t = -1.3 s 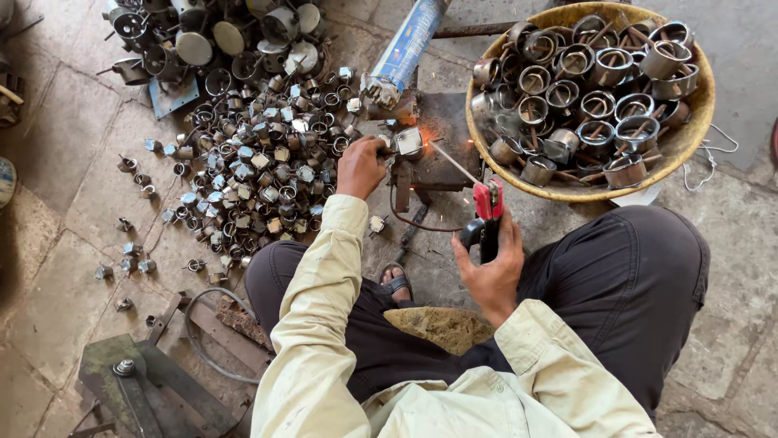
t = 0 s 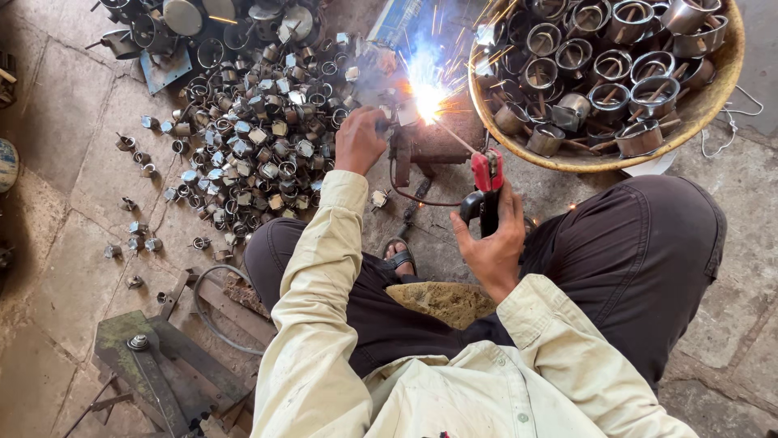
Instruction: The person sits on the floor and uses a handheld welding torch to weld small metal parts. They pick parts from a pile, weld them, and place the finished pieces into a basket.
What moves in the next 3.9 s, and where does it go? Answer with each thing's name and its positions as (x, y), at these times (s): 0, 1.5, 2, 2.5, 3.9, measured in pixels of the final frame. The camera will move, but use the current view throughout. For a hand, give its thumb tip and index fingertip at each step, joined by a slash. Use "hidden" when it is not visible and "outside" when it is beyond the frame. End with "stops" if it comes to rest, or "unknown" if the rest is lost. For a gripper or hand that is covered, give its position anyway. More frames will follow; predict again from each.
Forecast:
red and black welding electrode holder: (487, 189) (491, 185) (539, 184) (549, 188) (630, 203)
small metal cup with square plate: (402, 112) (404, 109) (410, 114) (289, 104) hidden
left hand: (379, 131)/(382, 127) (384, 131)/(381, 122) (379, 120)/(376, 114) (291, 113)/(288, 96) (516, 44)/(510, 29)
right hand: (456, 216)/(502, 174) (454, 210)/(500, 173) (499, 199)/(528, 184) (522, 193)/(544, 179) (583, 204)/(624, 190)

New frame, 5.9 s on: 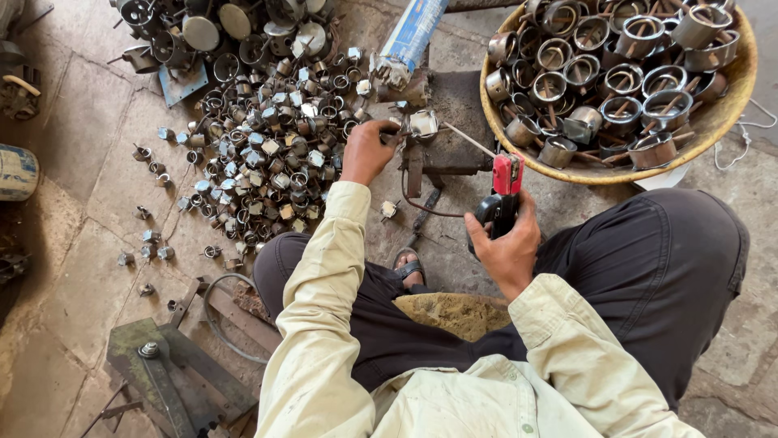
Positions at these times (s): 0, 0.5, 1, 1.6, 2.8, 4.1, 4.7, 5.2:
right hand: (469, 216)/(509, 190) (470, 216)/(509, 189) (468, 217)/(505, 188) (468, 215)/(503, 188) (463, 214)/(499, 182) stops

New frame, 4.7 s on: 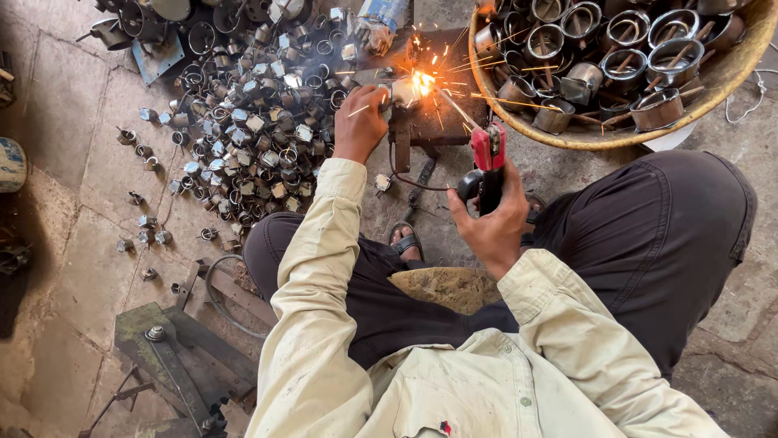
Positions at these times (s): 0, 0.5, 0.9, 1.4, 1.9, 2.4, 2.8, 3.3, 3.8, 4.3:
red and black welding electrode holder: (489, 167) (483, 165) (485, 168) (489, 171) (501, 172) (543, 174) (631, 195) (685, 200) (670, 207) (519, 203)
small metal cup with square plate: (404, 92) (404, 90) (406, 87) (396, 91) (410, 87) (225, 27) hidden hidden hidden hidden
small metal cup with square plate: hidden hidden hidden hidden hidden hidden hidden hidden (502, 54) (402, 118)
left hand: (378, 106)/(386, 94) (378, 107)/(383, 98) (381, 109)/(389, 91) (377, 121)/(382, 103) (386, 113)/(383, 95) (287, 69)/(250, 56) (545, 116)/(586, 71) (611, 24)/(646, 7) (503, 74)/(504, 60) (387, 127)/(386, 121)
right hand: (450, 193)/(493, 153) (448, 195)/(488, 152) (447, 195)/(489, 160) (452, 198)/(502, 159) (452, 193)/(498, 163) (493, 184)/(556, 160) (567, 203)/(630, 190) (614, 197)/(698, 183) (599, 206)/(666, 201) (468, 217)/(524, 189)

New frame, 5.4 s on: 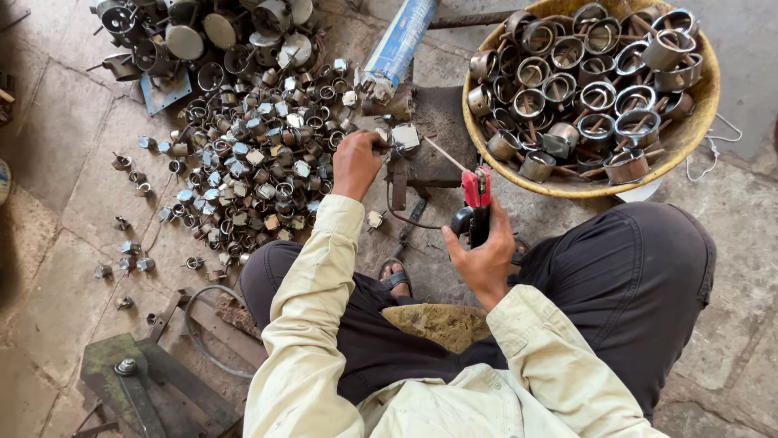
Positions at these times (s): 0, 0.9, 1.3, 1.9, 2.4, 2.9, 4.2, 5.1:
red and black welding electrode holder: (477, 206) (476, 203) (475, 202) (475, 202) (476, 201) (485, 198) (532, 189) (558, 199)
small metal cup with square plate: (405, 137) (406, 135) (404, 133) (405, 133) (406, 133) (408, 131) (330, 86) hidden
left hand: (374, 150)/(377, 139) (374, 151)/(379, 138) (377, 150)/(383, 142) (378, 150)/(384, 144) (378, 149)/(383, 137) (378, 147)/(384, 134) (345, 118)/(324, 96) (470, 106)/(498, 68)
right hand: (447, 228)/(487, 194) (445, 226)/(480, 192) (444, 224)/(479, 190) (444, 224)/(479, 188) (444, 224)/(480, 188) (448, 218)/(493, 187) (494, 203)/(549, 185) (512, 209)/(571, 197)

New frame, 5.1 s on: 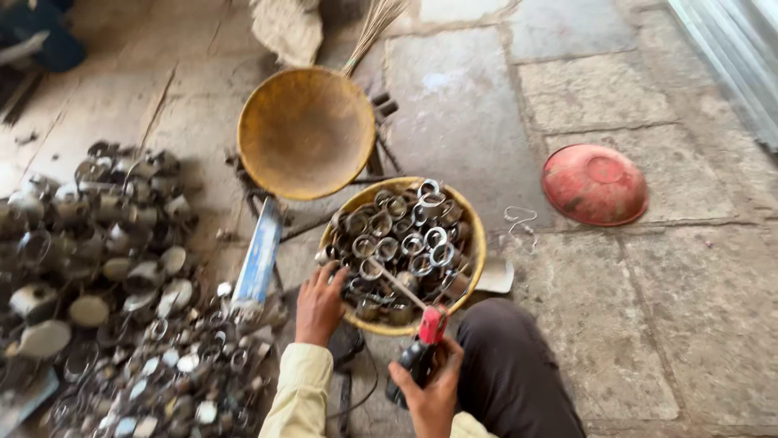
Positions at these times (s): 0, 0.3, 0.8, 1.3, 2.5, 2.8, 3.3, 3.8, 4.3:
red and black welding electrode holder: (422, 346) (424, 338) (414, 346) (422, 345) (361, 369) (361, 368) (356, 369) stops
small metal cup with square plate: (326, 255) (326, 255) (312, 250) (304, 274) (274, 352) (273, 350) (283, 342) stops
left hand: (335, 303)/(341, 272) (333, 264)/(338, 253) (327, 262)/(328, 248) (316, 278)/(313, 261) (276, 364)/(278, 347) (271, 366)/(276, 352) (275, 365)/(281, 354) stops
right hand: (392, 371)/(431, 340) (397, 368)/(441, 337) (387, 365)/(427, 334) (393, 368)/(433, 336) (342, 400)/(372, 363) (342, 399)/(371, 365) (339, 402)/(363, 366) (338, 400)/(362, 365) (335, 399)/(359, 360)

